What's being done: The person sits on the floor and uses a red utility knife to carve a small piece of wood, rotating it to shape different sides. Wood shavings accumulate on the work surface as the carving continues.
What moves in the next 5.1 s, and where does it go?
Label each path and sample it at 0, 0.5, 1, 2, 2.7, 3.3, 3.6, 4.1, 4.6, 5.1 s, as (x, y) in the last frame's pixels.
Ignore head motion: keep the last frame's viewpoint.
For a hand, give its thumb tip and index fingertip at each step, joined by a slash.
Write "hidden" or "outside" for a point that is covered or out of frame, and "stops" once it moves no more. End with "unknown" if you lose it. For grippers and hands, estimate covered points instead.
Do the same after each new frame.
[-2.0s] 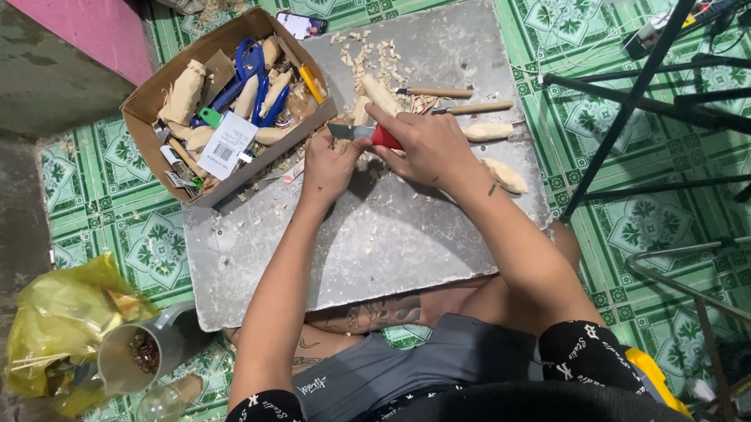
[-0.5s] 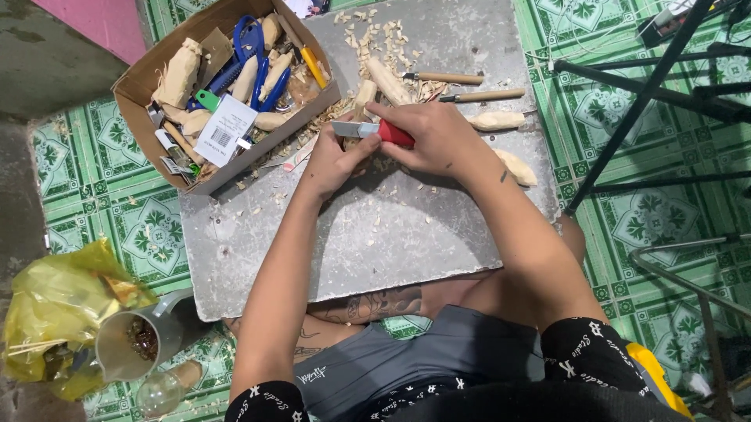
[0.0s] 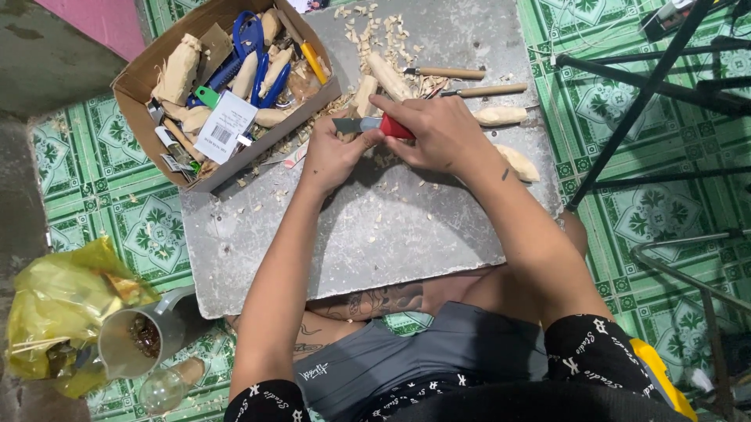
left hand: (389, 127)/(366, 144) (385, 119)/(358, 133) (384, 131)/(367, 131) (378, 125)/(365, 133) (380, 122)/(364, 135) (386, 129)/(352, 140) (389, 121)/(358, 133) (383, 124)/(364, 127) (383, 128)/(373, 137) (383, 124)/(378, 136)

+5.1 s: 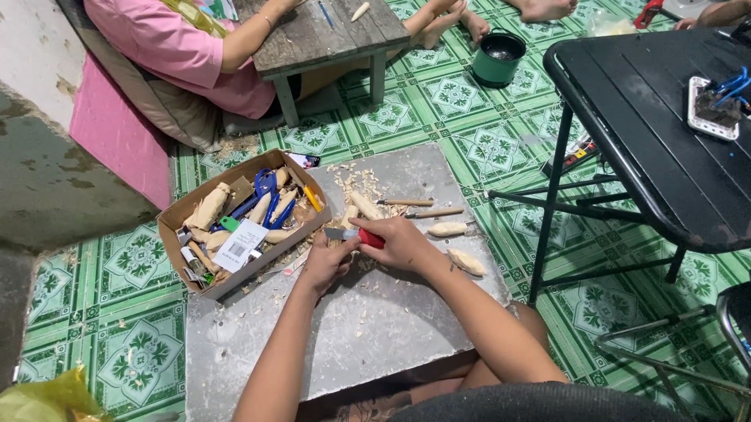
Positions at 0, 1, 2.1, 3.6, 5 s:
red utility knife: (370, 238) (365, 233) (366, 237) (379, 222) (376, 228)
small piece of wood: (336, 243) (332, 237) (332, 241) (350, 233) (350, 233)
left hand: (360, 237)/(357, 246) (359, 234)/(340, 245) (351, 229)/(345, 246) (356, 234)/(358, 227) (353, 230)/(363, 231)
right hand: (361, 247)/(349, 221) (362, 244)/(354, 217) (357, 246)/(346, 222) (361, 228)/(377, 232) (370, 232)/(373, 231)

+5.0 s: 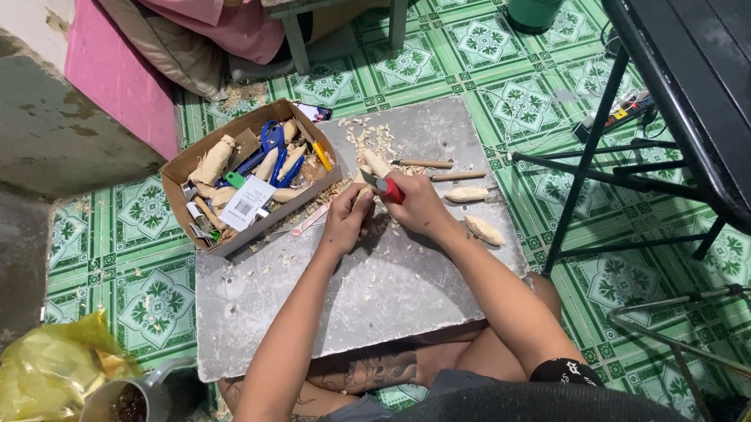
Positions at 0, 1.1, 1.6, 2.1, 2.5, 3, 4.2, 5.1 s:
red utility knife: (391, 190) (404, 182) (404, 183) (414, 173) (395, 186) (384, 200) (378, 204) (385, 200)
small piece of wood: (363, 195) (358, 193) (363, 193) (358, 211) (353, 204) (350, 205) (345, 214) (347, 210)
left hand: (366, 192)/(377, 193) (363, 192)/(372, 193) (366, 194)/(374, 196) (359, 197)/(371, 199) (356, 195)/(362, 192) (371, 201)/(362, 199) (371, 205)/(359, 210) (371, 200)/(363, 200)
right hand: (384, 194)/(388, 194) (380, 190)/(378, 182) (382, 187)/(379, 185) (391, 177)/(389, 174) (379, 196)/(383, 182) (378, 212)/(369, 179) (376, 214)/(360, 183) (377, 210)/(366, 181)

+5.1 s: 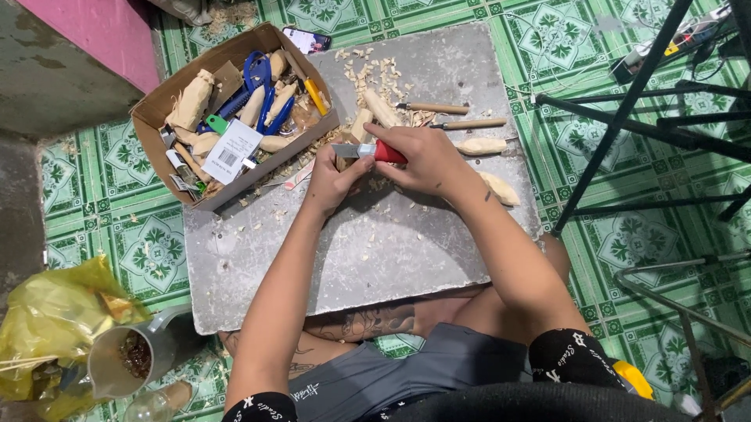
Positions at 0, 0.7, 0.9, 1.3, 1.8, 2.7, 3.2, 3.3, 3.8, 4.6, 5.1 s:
red utility knife: (387, 151) (386, 152) (386, 152) (385, 153) (384, 153) (380, 146) (387, 144) (387, 149) (387, 154) (380, 151) (378, 163)
left hand: (372, 151)/(363, 150) (373, 154)/(364, 158) (374, 155)/(365, 158) (377, 156)/(363, 170) (374, 156)/(356, 173) (369, 144)/(349, 160) (376, 139)/(361, 147) (375, 145)/(359, 148) (385, 151)/(360, 167) (376, 156)/(361, 169) (369, 167)/(357, 178)
right hand: (378, 163)/(366, 128) (378, 164)/(366, 129) (378, 164)/(366, 130) (379, 165)/(365, 132) (378, 164)/(366, 129) (375, 160)/(368, 117) (377, 154)/(372, 117) (378, 159)/(371, 123) (382, 166)/(367, 134) (378, 166)/(364, 126) (369, 173)/(352, 139)

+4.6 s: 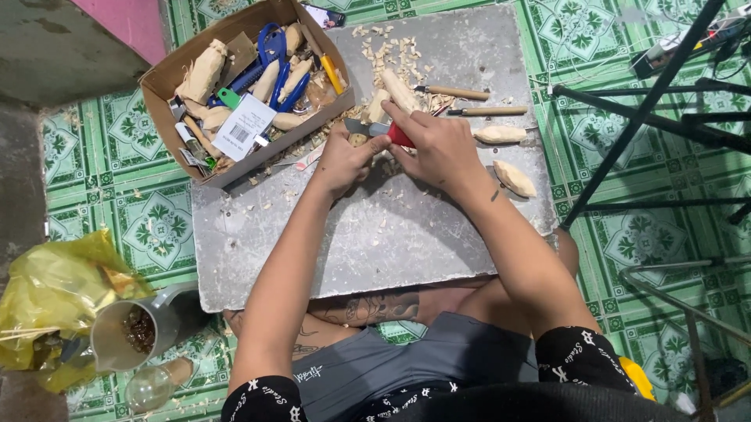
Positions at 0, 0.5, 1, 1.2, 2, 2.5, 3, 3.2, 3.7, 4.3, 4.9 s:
red utility knife: (398, 134) (396, 146) (406, 135) (406, 133) (398, 136) (394, 147) (420, 126) (419, 126) (419, 125) (427, 119) (425, 123)
small piece of wood: (357, 140) (355, 151) (363, 141) (362, 140) (356, 141) (353, 151) (356, 129) (373, 131) (378, 137) (381, 143) (380, 145)
left hand: (394, 138)/(378, 151) (385, 150)/(373, 160) (397, 137)/(383, 142) (400, 134)/(384, 142) (391, 133)/(379, 151) (381, 155)/(373, 167) (368, 128)/(371, 129) (386, 134)/(386, 133) (396, 142)/(393, 144) (399, 148)/(395, 151) (395, 146)/(392, 153)
right hand: (394, 150)/(383, 106) (386, 156)/(371, 119) (397, 147)/(388, 112) (400, 146)/(388, 111) (390, 148)/(382, 109) (382, 159)/(368, 125) (395, 137)/(393, 115) (388, 132)/(389, 115) (396, 128)/(401, 128) (396, 134)/(400, 131) (400, 135)/(399, 134)

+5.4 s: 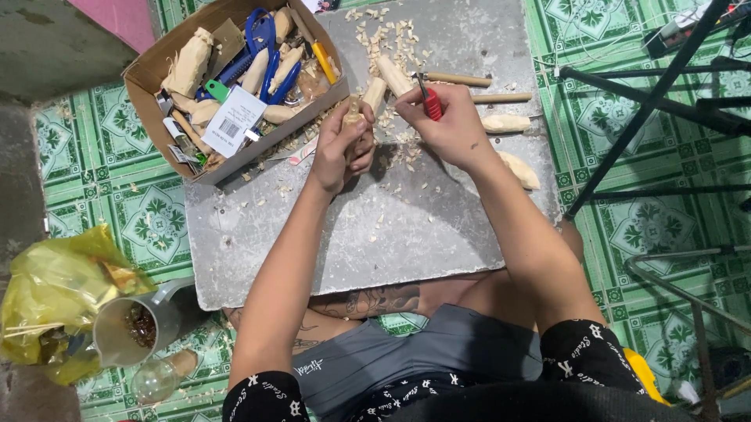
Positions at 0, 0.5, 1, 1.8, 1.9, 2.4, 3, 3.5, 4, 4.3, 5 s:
red utility knife: (432, 104) (400, 116) (396, 127) (389, 128) (390, 132) (392, 132) (399, 124) (398, 120) (394, 128) (391, 133) (400, 118)
left hand: (366, 120)/(369, 123) (378, 125)/(374, 126) (395, 127)/(379, 136) (379, 133)/(360, 120) (386, 132)/(362, 147) (382, 134)/(369, 138) (393, 125)/(386, 131) (390, 122)/(373, 134) (383, 132)/(364, 123) (380, 135)/(373, 133) (389, 121)/(378, 132)
right hand: (395, 105)/(395, 118) (387, 128)/(385, 85) (391, 139)/(381, 100) (380, 136)/(374, 96) (384, 143)/(373, 102) (377, 142)/(364, 106) (392, 134)/(384, 96) (388, 126)/(386, 88) (388, 133)/(376, 97) (379, 143)/(365, 110) (390, 126)/(386, 87)

